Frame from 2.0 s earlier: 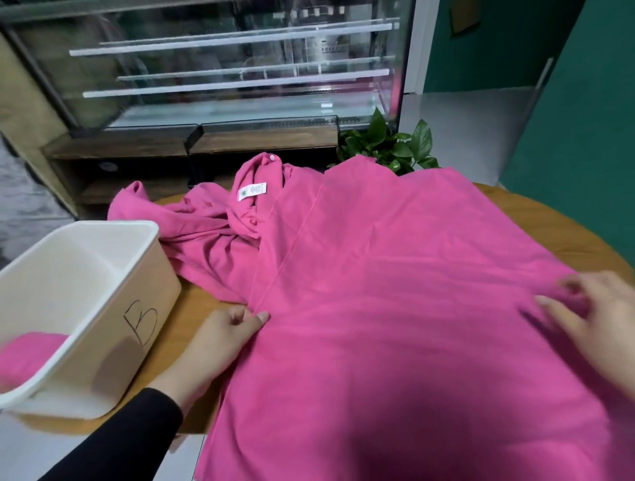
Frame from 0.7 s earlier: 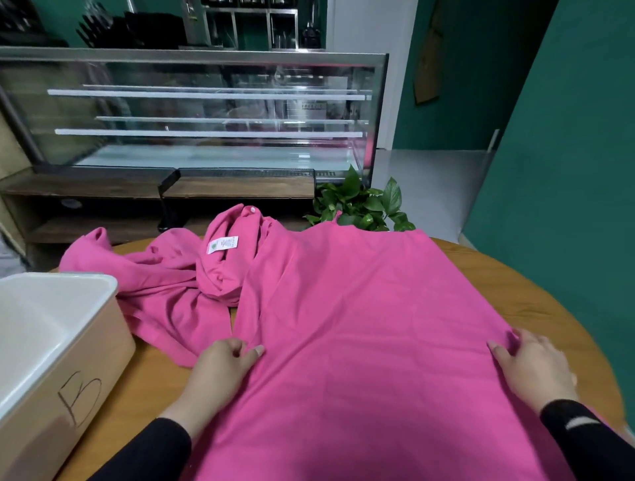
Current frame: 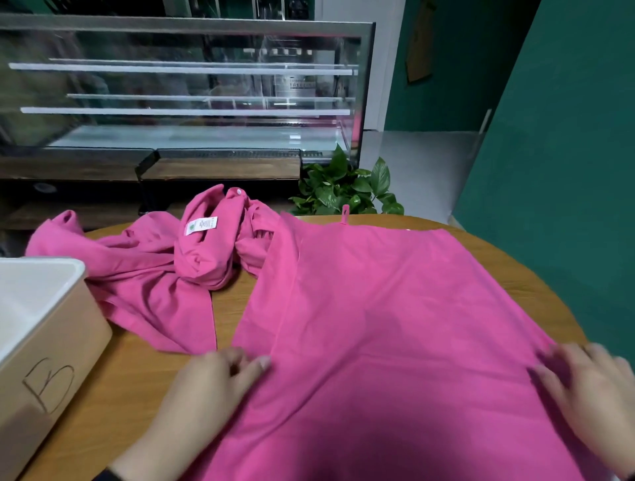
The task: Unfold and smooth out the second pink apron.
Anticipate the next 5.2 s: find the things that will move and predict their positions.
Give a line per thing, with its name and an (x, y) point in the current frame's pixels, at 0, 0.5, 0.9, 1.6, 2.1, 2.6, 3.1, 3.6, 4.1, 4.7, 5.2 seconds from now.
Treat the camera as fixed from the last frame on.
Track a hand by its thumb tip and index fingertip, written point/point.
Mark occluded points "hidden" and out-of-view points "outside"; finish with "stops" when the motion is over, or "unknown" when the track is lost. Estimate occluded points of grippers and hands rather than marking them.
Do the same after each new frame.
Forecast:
pink apron: (397, 382) (392, 358) (403, 355) (404, 351) (426, 333) (400, 314) (387, 308) (395, 299) (417, 303) (417, 307) (407, 306)
left hand: (271, 364)/(238, 388) (308, 334)/(284, 346) (314, 326)/(299, 344) (327, 285)/(320, 287) (360, 253)/(341, 261) (341, 222)/(341, 228) (318, 228)/(325, 227) (322, 233)/(328, 230) (319, 236)/(329, 232) stops
right hand: (530, 362)/(546, 364) (408, 344)/(420, 342) (443, 372)/(452, 372) (480, 293)/(481, 301) (464, 265)/(468, 266) (401, 255)/(402, 232) (399, 249)/(407, 241) (420, 239)/(450, 237) (469, 252)/(475, 252) (499, 235)/(516, 240) (445, 253)/(446, 246)

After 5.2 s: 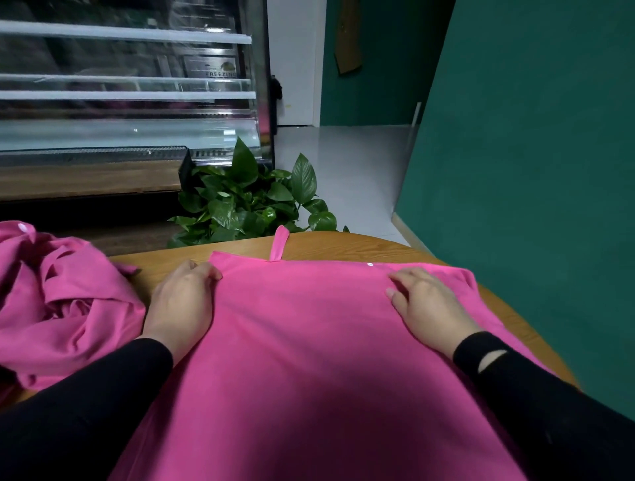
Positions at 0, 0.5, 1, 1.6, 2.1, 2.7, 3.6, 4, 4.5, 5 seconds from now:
pink apron: (342, 382) (346, 379) (368, 361) (371, 365) (366, 366) (365, 370) (378, 381) (345, 384) (338, 398) (333, 463)
left hand: (203, 281)/(218, 280) (204, 281)/(218, 280) (201, 282)/(216, 279) (202, 281)/(218, 279) (202, 282)/(217, 281) (202, 280)/(217, 280) (273, 294)/(267, 278) (251, 293)/(239, 268) (171, 369)/(145, 361) (157, 458)/(111, 478)
right hand: (389, 289)/(391, 275) (453, 283)/(460, 289) (473, 207)/(465, 223) (465, 218)/(467, 247) (464, 267)/(502, 280) (479, 246)/(483, 233) (328, 322)/(337, 284) (328, 312)/(335, 275) (331, 306)/(336, 274) outside

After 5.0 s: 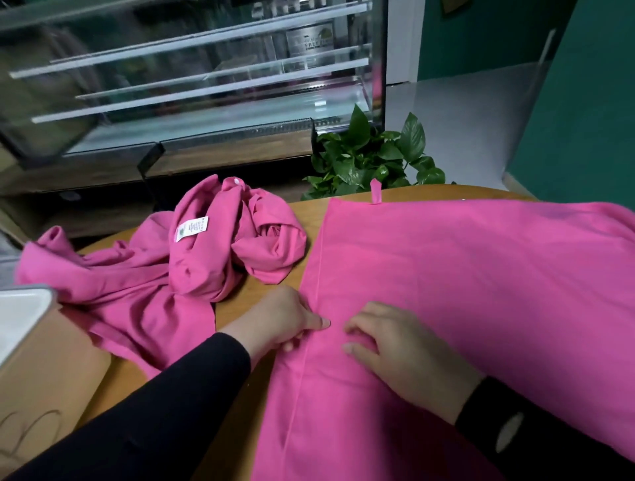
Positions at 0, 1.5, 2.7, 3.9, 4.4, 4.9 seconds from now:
pink apron: (456, 337) (458, 377) (457, 336) (450, 401) (452, 420) (449, 407)
left hand: (330, 323)/(307, 327) (308, 333)/(300, 320) (354, 303)/(357, 281) (269, 418)/(238, 430) (259, 438)/(235, 459) (226, 433)/(224, 428)
right hand: (343, 342)/(346, 335) (328, 379)/(323, 365) (430, 268)/(434, 243) (307, 449)/(321, 413) outside outside/(271, 461)

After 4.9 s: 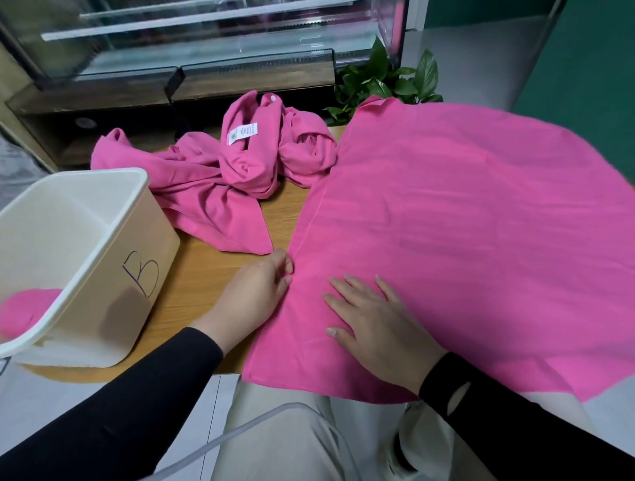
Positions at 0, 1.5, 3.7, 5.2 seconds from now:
pink apron: (456, 243) (480, 248) (433, 190) (470, 234)
left hand: (287, 280)/(288, 273) (286, 308)/(272, 329) (63, 42)/(70, 95) (186, 210)/(139, 233)
right hand: (331, 325)/(324, 292) (357, 375)/(354, 345) (617, 201)/outside outside

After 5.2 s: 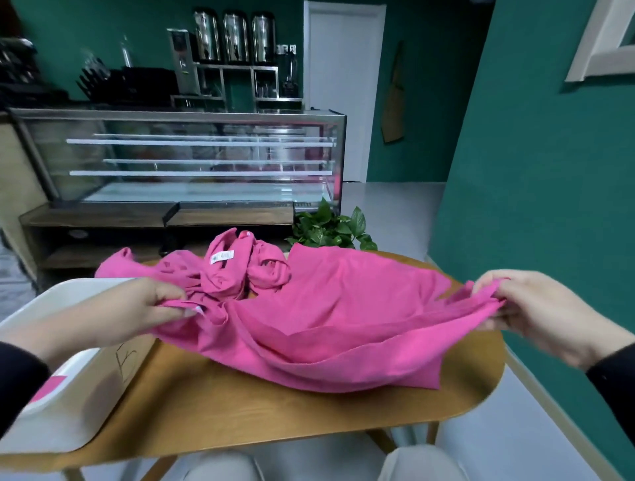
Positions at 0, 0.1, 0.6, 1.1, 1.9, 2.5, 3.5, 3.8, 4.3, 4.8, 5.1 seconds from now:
pink apron: (337, 322) (336, 325) (344, 329) (351, 385) (359, 334) (374, 315) (388, 317) (393, 320) (401, 323) (403, 317) (399, 313)
left hand: (201, 307)/(166, 320) (190, 300)/(169, 312) (163, 261)/(175, 269) (208, 316)/(208, 326) (303, 272)/(295, 275) (306, 242)/(300, 247) (321, 264)/(312, 263) (330, 271)/(320, 262) (394, 287)/(387, 281) (385, 266)/(379, 262) (395, 274)/(393, 272)
right hand: (487, 294)/(473, 303) (481, 325)/(459, 315) (514, 292)/(499, 311) (508, 379)/(519, 399) (432, 302)/(441, 313) (466, 280)/(467, 290) (474, 286)/(470, 295) (479, 287)/(477, 295) (481, 284)/(476, 291) (474, 293)/(472, 292) (468, 298)/(472, 288)

